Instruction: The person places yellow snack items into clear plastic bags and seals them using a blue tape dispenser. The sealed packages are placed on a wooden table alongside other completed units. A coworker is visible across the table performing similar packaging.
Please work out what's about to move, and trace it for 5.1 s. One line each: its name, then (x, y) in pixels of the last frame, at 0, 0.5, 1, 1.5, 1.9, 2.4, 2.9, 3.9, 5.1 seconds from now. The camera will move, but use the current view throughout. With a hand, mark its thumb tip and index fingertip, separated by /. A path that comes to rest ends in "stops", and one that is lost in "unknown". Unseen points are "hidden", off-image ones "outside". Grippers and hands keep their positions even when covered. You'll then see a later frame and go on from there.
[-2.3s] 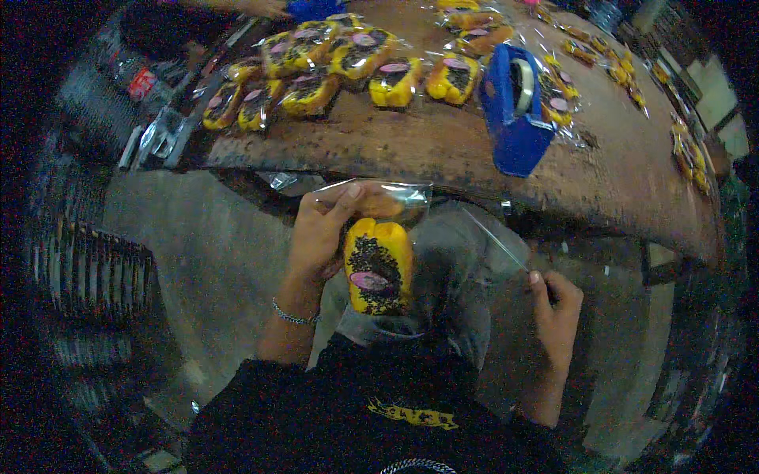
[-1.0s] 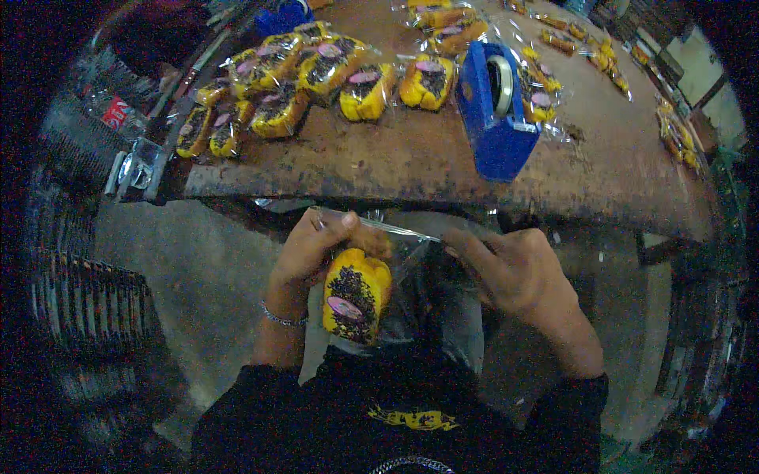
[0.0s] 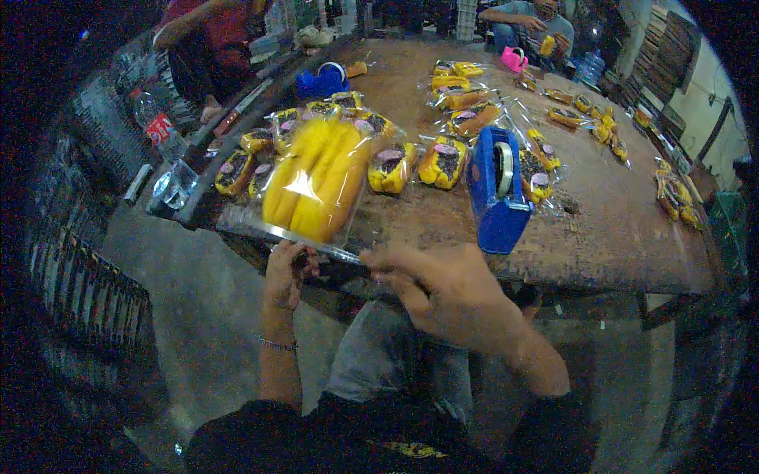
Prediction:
bagged yellow bread with chocolate sprinkles: (315, 181) (343, 234) (295, 250) (352, 236) (379, 232) (428, 249) (419, 247) (425, 249) (402, 241)
thin two-pronged metal tool: (308, 244) (391, 207) (337, 221) (394, 235) (426, 245) (453, 272) (437, 266) (450, 274) (434, 282)
left hand: (298, 242)/(306, 241) (424, 261)/(445, 241) (351, 260)/(365, 266) (389, 272)/(401, 283) (396, 281)/(399, 290) (411, 297)/(408, 298) (397, 288)/(392, 289) (409, 295)/(404, 294) (418, 311)/(417, 292)
right hand: (389, 279)/(377, 264) (436, 266)/(436, 266) (465, 275)/(465, 262) (527, 215)/(519, 225) (469, 291)/(472, 291) (439, 290)/(441, 266) (497, 241)/(507, 210) (488, 303)/(497, 290) (443, 328)/(443, 308)

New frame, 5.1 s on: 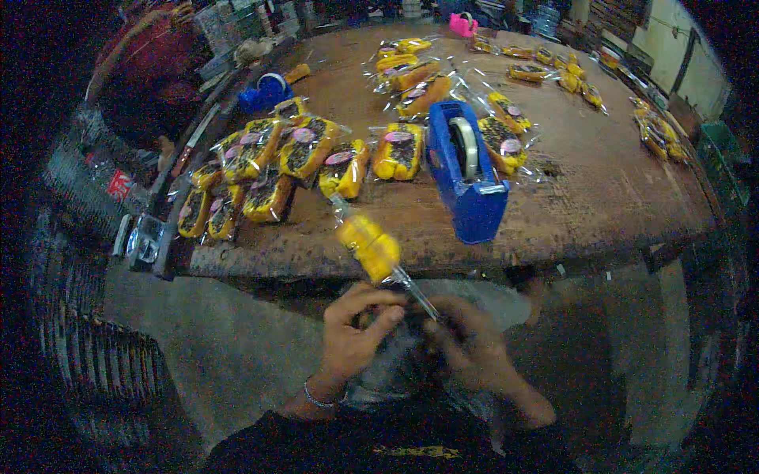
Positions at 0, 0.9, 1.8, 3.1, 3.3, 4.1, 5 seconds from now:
bagged yellow bread with chocolate sprinkles: (369, 245) (366, 333) (424, 336) (344, 90) (344, 116) stops
bagged yellow bread with chocolate sprinkles: (503, 146) (503, 146) (503, 146) (503, 146) (503, 146) (560, 194) (425, 342)
thin two-pronged metal tool: (407, 284) (381, 312) (431, 300) hidden hidden hidden (564, 264)
left hand: (396, 320)/(391, 299) (381, 354)/(366, 309) (447, 342)/(431, 295) (335, 80)/(307, 68) (335, 101)/(301, 76) (395, 284)/(392, 265) (408, 318)/(412, 294)
right hand: (427, 332)/(423, 310) (439, 311)/(441, 280) (472, 328)/(495, 296) (530, 320)/(543, 311) (533, 308)/(540, 302) (538, 226)/(577, 201) (455, 309)/(461, 303)

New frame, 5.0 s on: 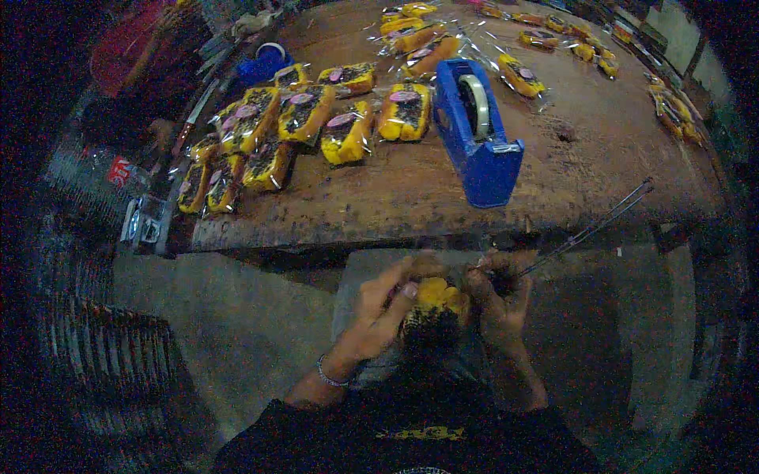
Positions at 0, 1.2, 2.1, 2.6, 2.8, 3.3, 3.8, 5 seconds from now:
bagged yellow bread with chocolate sprinkles: (434, 314) (439, 302) (413, 286) (396, 297) (380, 309) (388, 309) (385, 296) (241, 251)
thin two-pronged metal tool: (584, 233) (593, 264) (494, 262) (466, 259) (432, 264) (410, 260) (407, 230) (289, 177)
left hand: (416, 287)/(421, 262) (401, 292)/(415, 266) (392, 228)/(412, 229) (389, 246)/(397, 248) (383, 266)/(390, 267) (385, 262)/(391, 267) (366, 210)/(388, 223) (265, 206)/(269, 201)
right hand: (467, 278)/(473, 272) (487, 274)/(494, 255) (540, 282)/(546, 287) (508, 277)/(513, 278) (483, 279)/(488, 270) (474, 270)/(481, 249) (489, 257)/(476, 237) (346, 188)/(331, 166)

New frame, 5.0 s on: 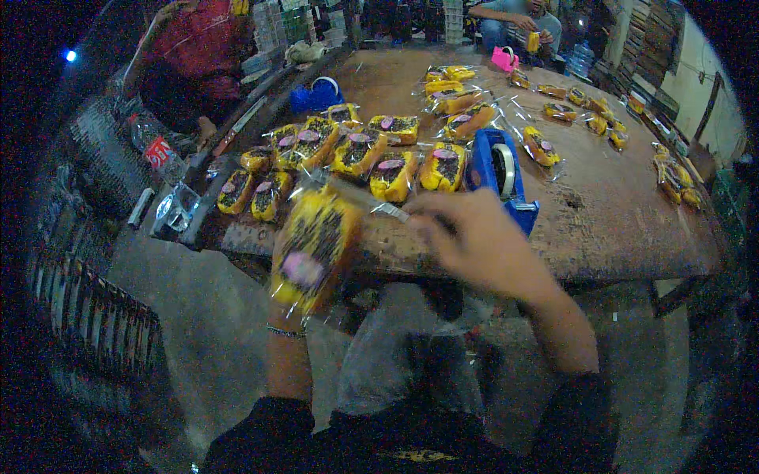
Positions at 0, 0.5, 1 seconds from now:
bagged yellow bread with chocolate sprinkles: (314, 249) (339, 120) (334, 220)
left hand: (306, 226)/(310, 222) (304, 226)/(308, 221) (396, 253)/(406, 232)
right hand: (412, 218)/(402, 200) (412, 234)/(399, 217) (411, 238)/(410, 230)

